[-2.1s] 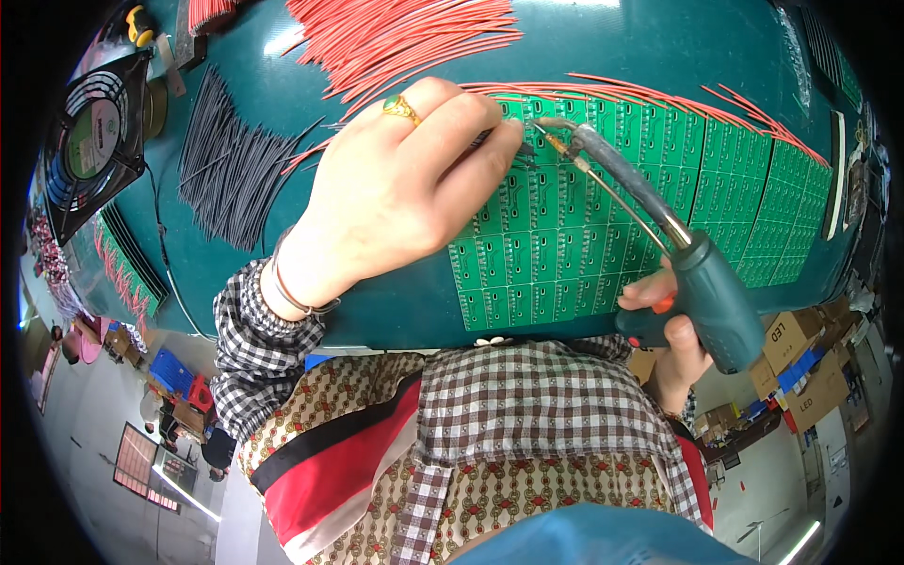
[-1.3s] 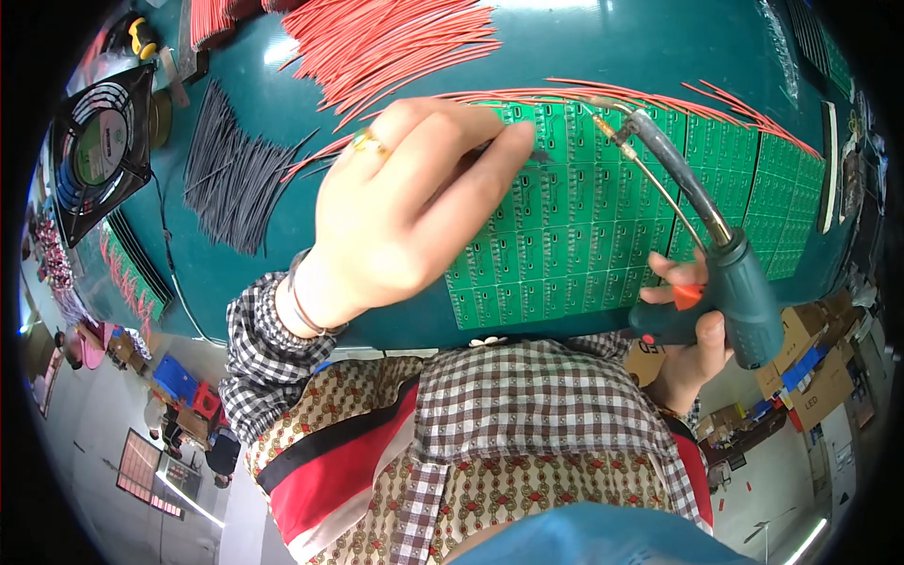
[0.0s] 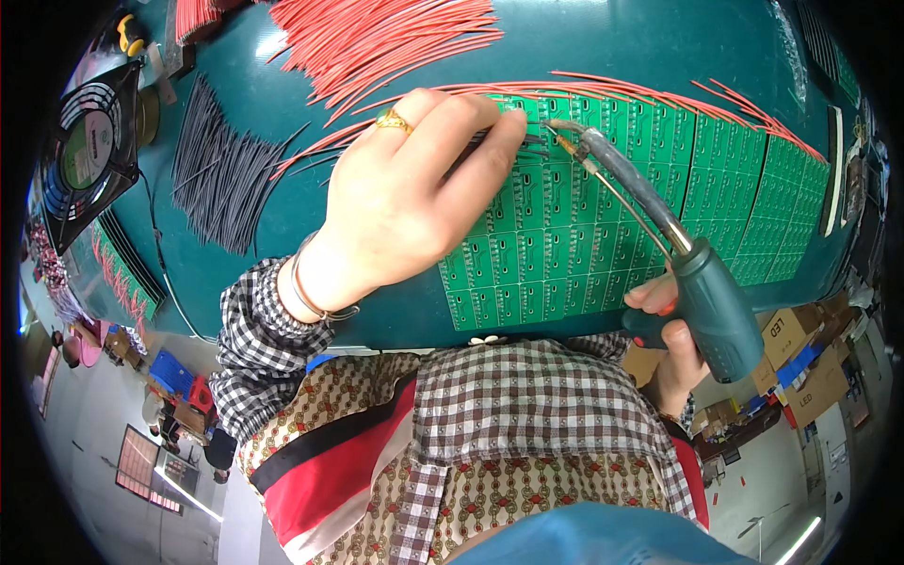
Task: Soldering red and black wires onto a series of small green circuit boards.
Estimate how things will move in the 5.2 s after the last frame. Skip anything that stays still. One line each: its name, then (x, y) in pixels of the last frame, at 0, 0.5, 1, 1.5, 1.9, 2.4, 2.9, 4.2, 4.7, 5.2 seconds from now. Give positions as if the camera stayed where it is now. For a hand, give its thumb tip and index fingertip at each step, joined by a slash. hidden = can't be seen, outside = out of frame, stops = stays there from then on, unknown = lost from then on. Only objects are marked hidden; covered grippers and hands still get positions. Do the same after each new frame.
teal soldering gun: (698, 273) (703, 273) (719, 275) (720, 273) (738, 276) (718, 277) (711, 277) (709, 275) (750, 280) (735, 282)
left hand: (466, 147)/(513, 113) (465, 145)/(517, 114) (465, 146)/(517, 115) (459, 142)/(511, 114) (473, 155)/(531, 115) (474, 136)/(520, 114) (474, 136)/(521, 115) (479, 152)/(509, 118) (470, 166)/(528, 122) (479, 161)/(525, 114)
right hand: (675, 331)/(667, 262) (681, 335)/(673, 254) (691, 334)/(682, 254) (700, 333)/(687, 253) (720, 340)/(710, 252) (695, 339)/(685, 257) (686, 338)/(670, 271) (686, 337)/(677, 257) (730, 340)/(712, 261) (716, 337)/(705, 260)

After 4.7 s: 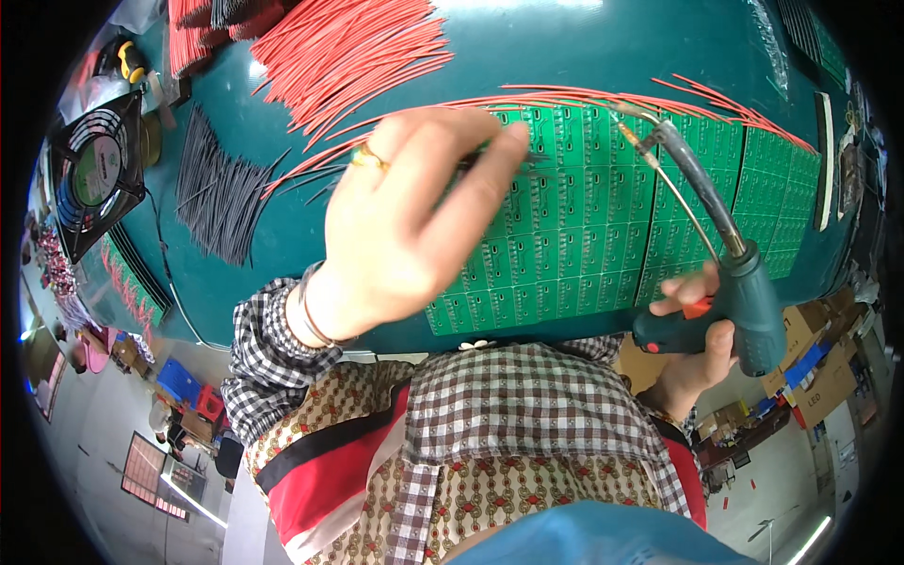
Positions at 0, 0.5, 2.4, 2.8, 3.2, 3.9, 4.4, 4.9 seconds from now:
teal soldering gun: (743, 273) (728, 275) (702, 277) (700, 276) (719, 275) (739, 271) (726, 274) (721, 278)
small bunch of black wires: (520, 160) (519, 155) hidden hidden (522, 156) (516, 140) (525, 152) (536, 159)
right hand: (724, 332)/(706, 256) (710, 329)/(698, 256) (679, 333)/(674, 262) (678, 333)/(673, 263) (697, 332)/(686, 258) (722, 327)/(703, 252) (708, 327)/(693, 256) (700, 332)/(690, 259)

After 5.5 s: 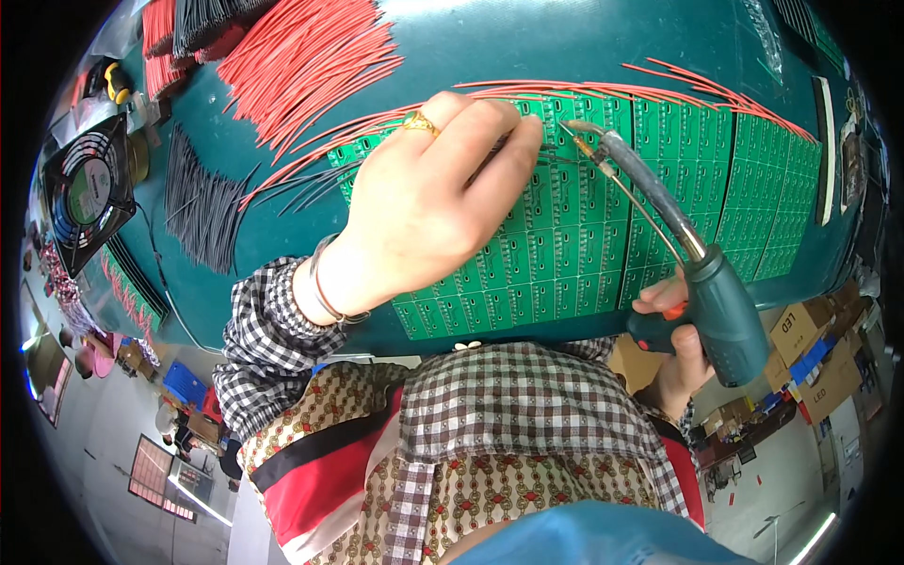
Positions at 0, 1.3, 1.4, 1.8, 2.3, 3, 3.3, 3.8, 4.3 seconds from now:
teal soldering gun: (709, 277) (728, 272) (716, 272) (747, 266) (750, 257) (734, 268) (738, 271) (725, 276) (712, 279)
small bunch of black wires: hidden (538, 152) (532, 152) hidden hidden (523, 131) (510, 130) (490, 130) (490, 130)
right hand: (685, 335)/(677, 262) (708, 330)/(692, 256) (698, 329)/(685, 256) (731, 326)/(706, 249) (742, 314)/(713, 242) (713, 324)/(699, 248) (717, 323)/(703, 251) (707, 328)/(693, 255) (686, 333)/(681, 261)

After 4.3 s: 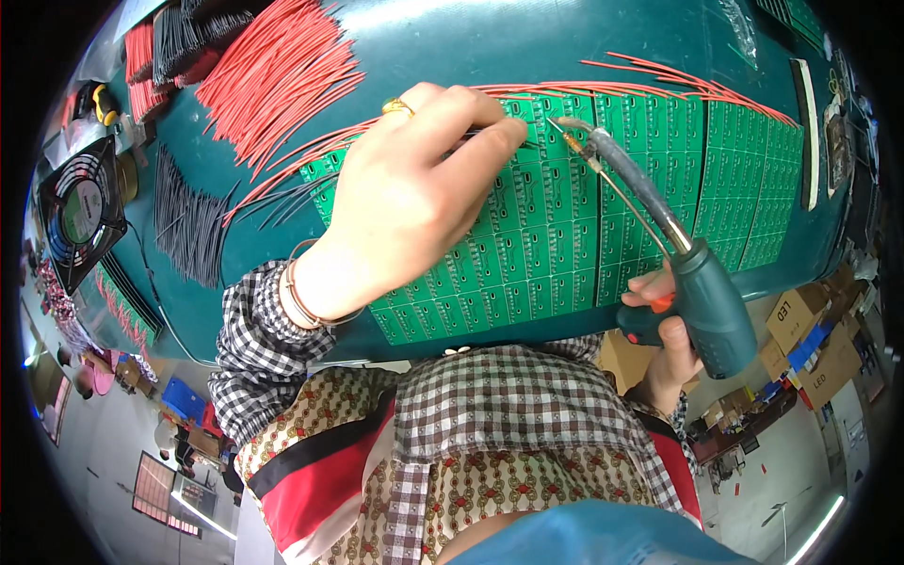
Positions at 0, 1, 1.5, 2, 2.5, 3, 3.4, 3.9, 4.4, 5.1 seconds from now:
teal soldering gun: (695, 271) (688, 270) (702, 271) (719, 266) (718, 268) (700, 272) (694, 271) (692, 271) (691, 269) (733, 273)
small bunch of black wires: (463, 137) (465, 137) (465, 137) (442, 136) (478, 141) (486, 143) (486, 143) (484, 143) (484, 144) (470, 143)
left hand: (471, 151)/(514, 127) (470, 150)/(510, 127) (469, 150)/(510, 125) (456, 149)/(500, 123) (488, 155)/(517, 114) (490, 162)/(521, 119) (490, 159)/(518, 120) (488, 159)/(515, 121) (489, 158)/(516, 120) (475, 158)/(506, 119)
right hand: (671, 327)/(664, 255) (666, 325)/(665, 254) (676, 328)/(667, 254) (696, 325)/(686, 251) (700, 318)/(686, 248) (677, 326)/(668, 255) (667, 327)/(664, 258) (668, 325)/(666, 255) (665, 323)/(659, 262) (712, 328)/(696, 256)

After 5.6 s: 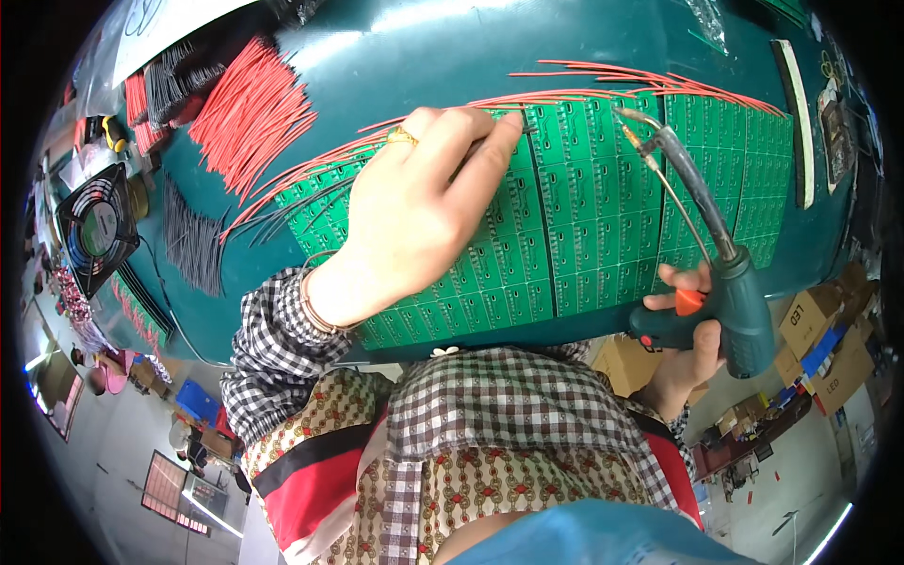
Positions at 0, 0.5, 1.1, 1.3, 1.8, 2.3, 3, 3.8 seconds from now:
teal soldering gun: (733, 275) (715, 280) (695, 279) (691, 277) (691, 276) (698, 278) (707, 278) (730, 277)
left hand: (476, 167)/(504, 119) (476, 157)/(514, 138) (479, 161)/(517, 136) (480, 161)/(519, 137) (479, 159)/(520, 136) (480, 161)/(517, 136) (477, 159)/(514, 135) (490, 154)/(530, 125)
right hand: (714, 329)/(703, 256) (691, 334)/(686, 258) (666, 334)/(661, 275) (663, 332)/(657, 279) (661, 331)/(663, 264) (670, 334)/(670, 262) (680, 336)/(670, 264) (706, 332)/(701, 258)

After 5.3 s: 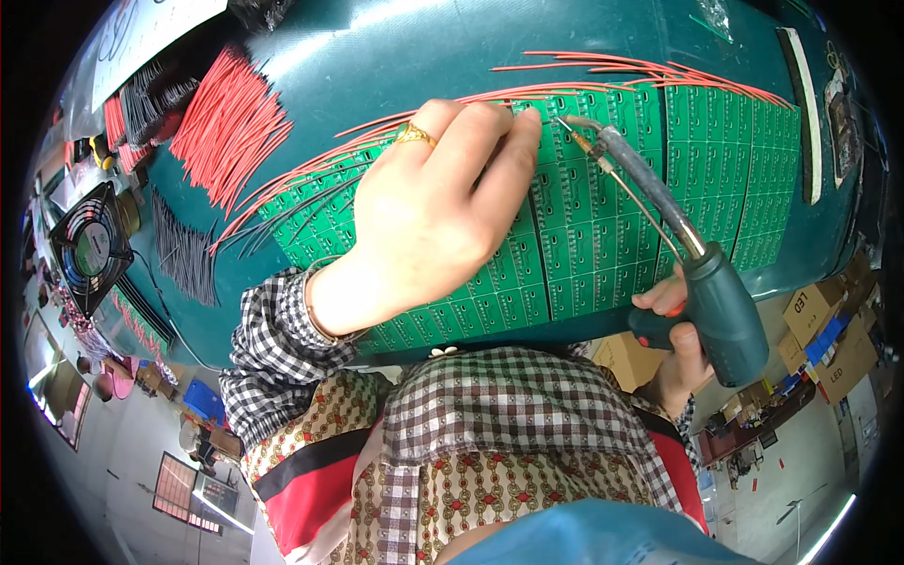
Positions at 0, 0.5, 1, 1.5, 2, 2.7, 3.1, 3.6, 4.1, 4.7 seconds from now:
teal soldering gun: (708, 274) (755, 247) (753, 228) (792, 241) (795, 233) (796, 262) (816, 264) (812, 269) (806, 261) (788, 275)
left hand: (483, 148)/(529, 118) (482, 181)/(528, 150) (500, 137)/(518, 112) (608, 254)/(650, 206) (612, 295)/(672, 242) (544, 306)/(601, 234) (519, 306)/(555, 241) (194, 200)/(184, 185) (177, 208)/(171, 197) (358, 95)/(361, 68)
right hand: (678, 333)/(678, 256) (762, 306)/(714, 238) (767, 266)/(724, 219) (804, 266)/(775, 220) (810, 246)/(790, 200) (817, 265)/(800, 223) (837, 268)/(822, 223) (841, 282)/(820, 227) (834, 274)/(815, 221) (812, 270)/(793, 228)

